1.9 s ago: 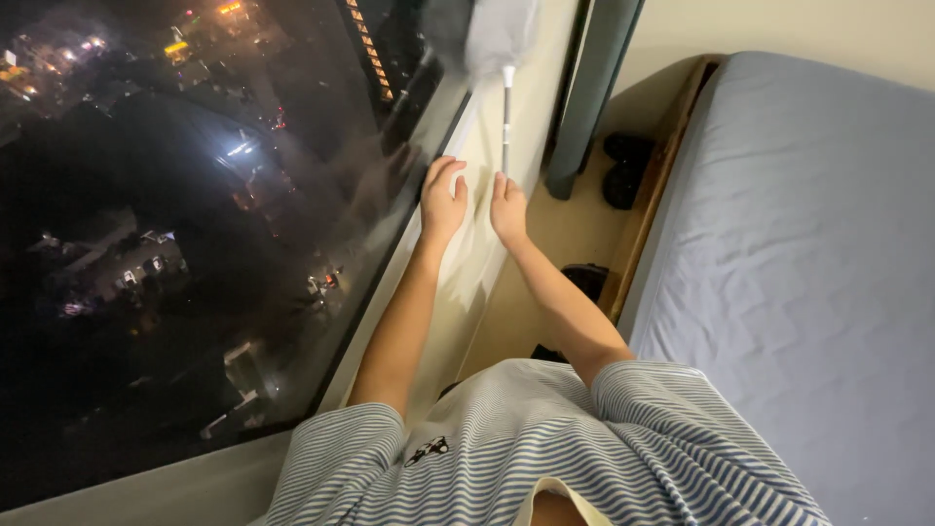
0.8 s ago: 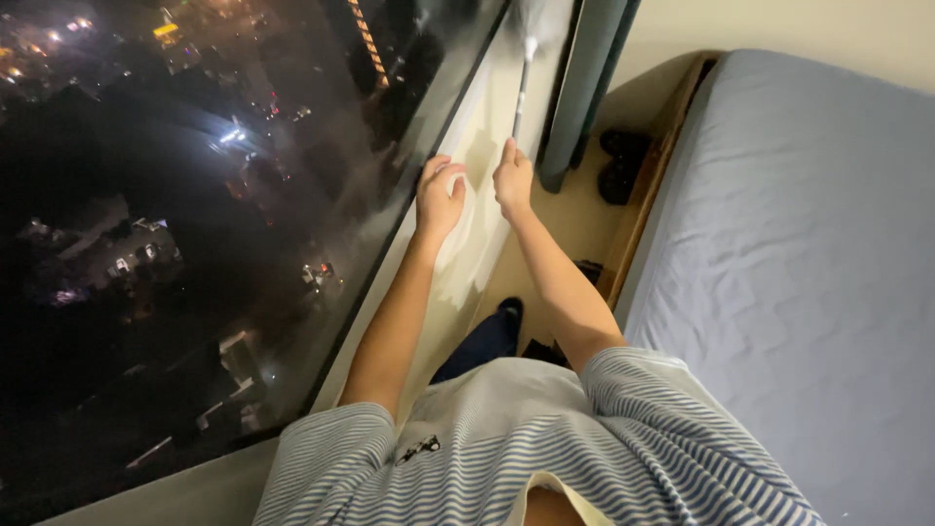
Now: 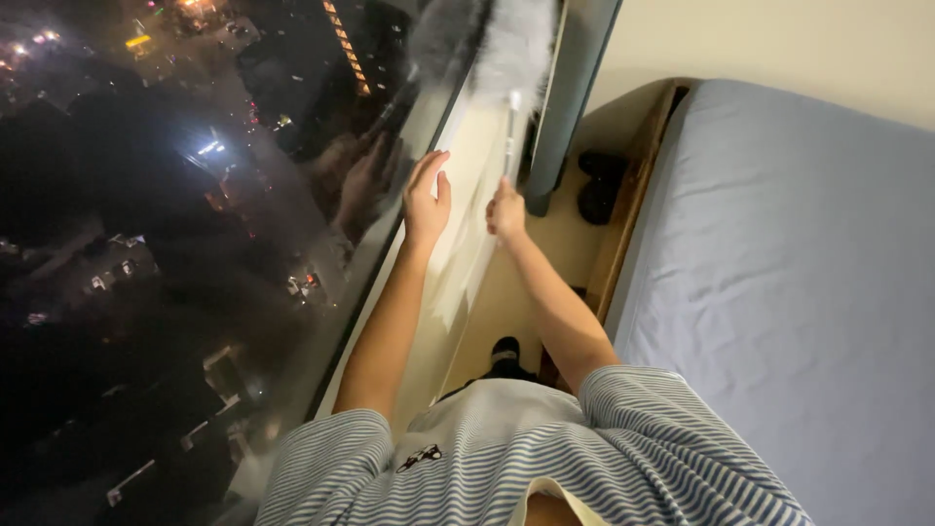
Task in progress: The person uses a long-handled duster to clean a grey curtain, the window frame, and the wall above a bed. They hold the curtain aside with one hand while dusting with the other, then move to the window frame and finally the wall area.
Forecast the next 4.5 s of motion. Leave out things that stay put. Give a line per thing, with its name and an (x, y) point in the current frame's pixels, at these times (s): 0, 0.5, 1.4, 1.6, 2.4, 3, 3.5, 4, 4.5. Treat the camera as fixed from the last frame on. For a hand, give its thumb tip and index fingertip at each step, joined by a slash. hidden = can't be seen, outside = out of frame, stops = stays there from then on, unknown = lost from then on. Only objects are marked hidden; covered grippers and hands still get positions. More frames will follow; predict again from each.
long-handled fluffy grey duster: (514, 88) (517, 84) (504, 37) outside outside (521, 17) outside (515, 60) (533, 92)
left hand: (441, 172)/(444, 153) (452, 175)/(453, 158) (402, 127)/(391, 93) (401, 127)/(376, 89) (410, 124)/(378, 86) (433, 134)/(417, 102) (447, 140)/(434, 115) (465, 164)/(451, 138) (469, 167)/(458, 143)
right hand: (503, 176)/(492, 203) (509, 173)/(498, 196) (493, 138)/(480, 164) (489, 117)/(473, 143) (501, 100)/(490, 123) (513, 98)/(501, 124) (518, 86)/(505, 120) (524, 157)/(516, 174) (531, 172)/(524, 187)

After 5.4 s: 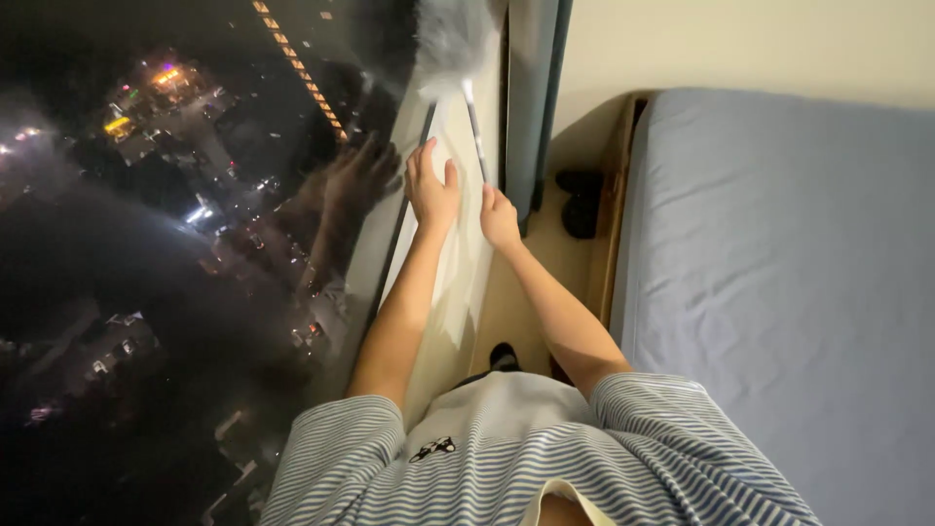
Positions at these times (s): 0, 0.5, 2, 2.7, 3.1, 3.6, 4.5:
long-handled fluffy grey duster: (465, 76) (432, 11) outside (472, 32) outside (450, 27) (452, 37)
left hand: (452, 165)/(434, 141) (438, 149)/(417, 125) (404, 142)/(383, 119) (432, 145)/(401, 116) (429, 151)/(395, 125) (417, 155)/(382, 127) (423, 154)/(402, 129)
right hand: (488, 185)/(484, 197) (464, 107)/(462, 136) (462, 93)/(449, 128) (482, 143)/(476, 161) (448, 79)/(447, 101) (455, 142)/(451, 158) (473, 150)/(471, 149)

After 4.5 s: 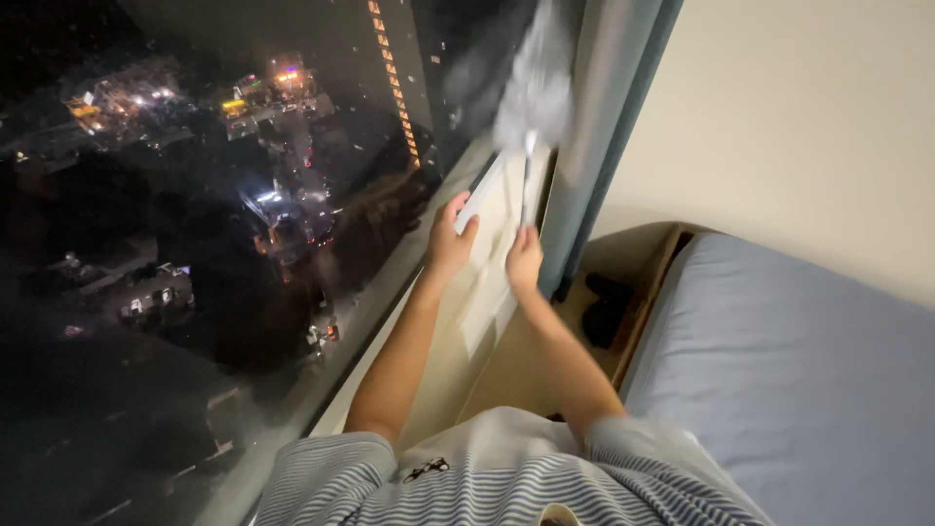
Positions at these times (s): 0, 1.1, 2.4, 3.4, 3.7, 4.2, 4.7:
long-handled fluffy grey duster: (532, 129) outside (518, 67) (535, 182) (527, 177) (552, 183) (580, 187)
left hand: (477, 217)/(465, 192) (469, 193)/(447, 165) (467, 223)/(450, 193) (470, 257)/(470, 241) (473, 253)/(474, 240) stops
right hand: (522, 225)/(521, 223) (535, 134)/(526, 134) (521, 179)/(512, 202) (529, 256)/(522, 275) (518, 249)/(513, 265) (523, 257)/(510, 273) (548, 251)/(533, 266)

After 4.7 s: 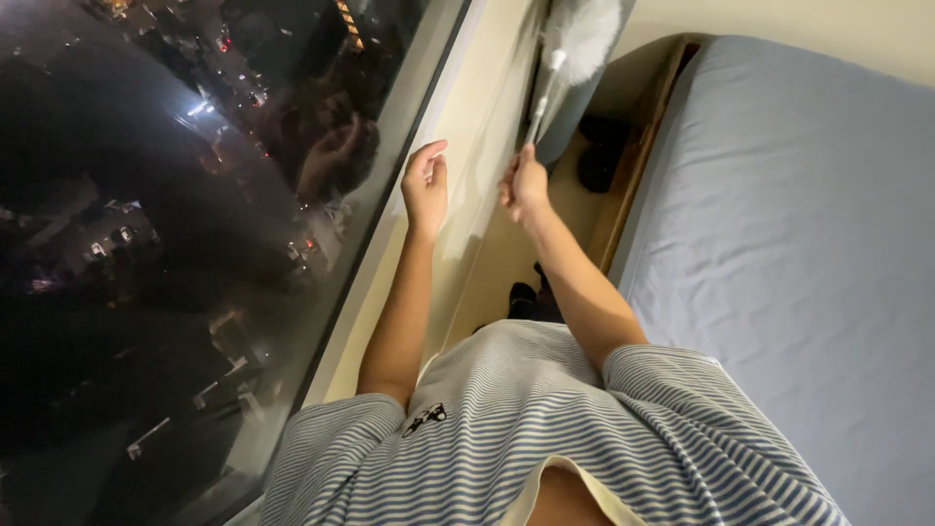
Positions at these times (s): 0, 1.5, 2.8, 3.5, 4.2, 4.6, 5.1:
long-handled fluffy grey duster: (561, 56) (470, 42) (520, 72) (530, 39) (512, 38) (528, 58) (548, 93)
left hand: (443, 159)/(444, 145) (428, 146)/(429, 130) (432, 155)/(434, 141) (442, 131)/(442, 114) (452, 142)/(453, 126) (454, 150)/(454, 132) (469, 145)/(470, 126)
right hand: (529, 145)/(513, 167) (472, 160)/(463, 187) (523, 164)/(512, 185) (523, 122)/(525, 104) (531, 123)/(535, 95) (536, 150)/(545, 118) (556, 178)/(561, 164)

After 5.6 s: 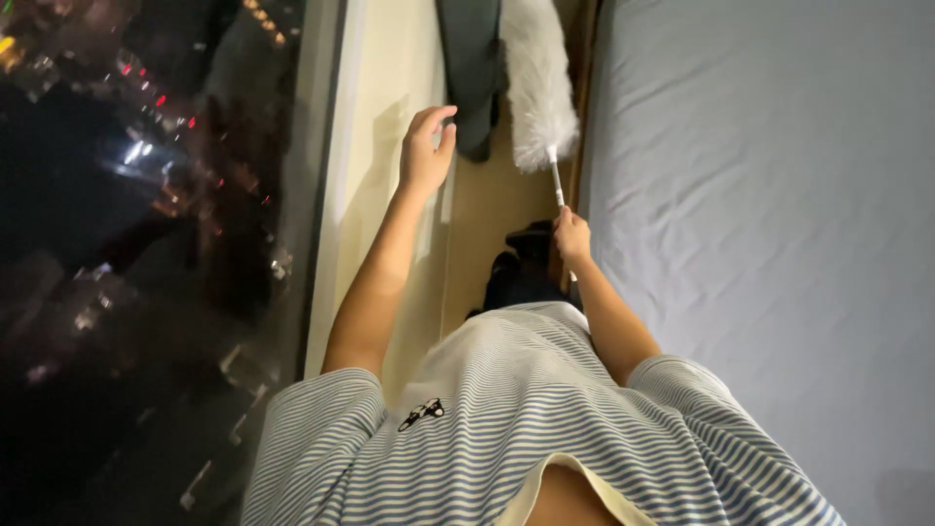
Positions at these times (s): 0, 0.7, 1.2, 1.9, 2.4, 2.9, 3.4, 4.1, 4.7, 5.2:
long-handled fluffy grey duster: (548, 131) (608, 51) (673, 4) outside (580, 33) outside outside outside outside outside
left hand: (452, 130)/(453, 110) (487, 117)/(488, 97) (483, 126)/(479, 99) (511, 76)/(505, 53) (518, 37)/(517, 23) (529, 18)/(533, 8) (548, 15)/(553, 8) outside outside outside
right hand: (562, 206)/(555, 223) (609, 145)/(612, 143) (661, 60)/(670, 50) (707, 19)/(708, 4) (679, 43)/(674, 38) outside outside outside outside outside

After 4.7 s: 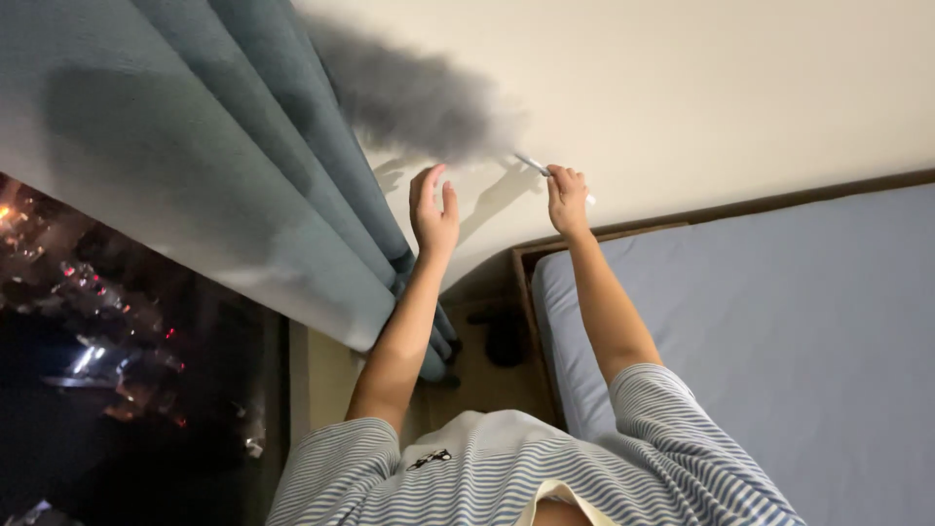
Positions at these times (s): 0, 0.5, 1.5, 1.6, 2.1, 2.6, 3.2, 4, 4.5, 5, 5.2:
long-handled fluffy grey duster: (460, 120) (554, 66) (449, 87) (530, 27) (461, 49) outside outside outside (550, 21) (612, 68) (481, 130)
left hand: (447, 184)/(442, 165) (443, 171)/(431, 146) (478, 187)/(466, 161) (477, 187)/(467, 161) (504, 192)/(501, 169) (486, 189)/(487, 174) (476, 197)/(482, 188) (473, 187)/(475, 174) (494, 186)/(492, 165) (517, 177)/(516, 159) (522, 183)/(522, 165)
right hand: (553, 174)/(550, 165) (553, 164)/(549, 159) (553, 159)/(551, 152) (581, 134)/(577, 130) (562, 152)/(562, 139) (624, 103)/(605, 108) (637, 79)/(630, 63) (664, 22)/(649, 18) (626, 135)/(628, 146) (608, 167)/(599, 182) (584, 195)/(592, 203)

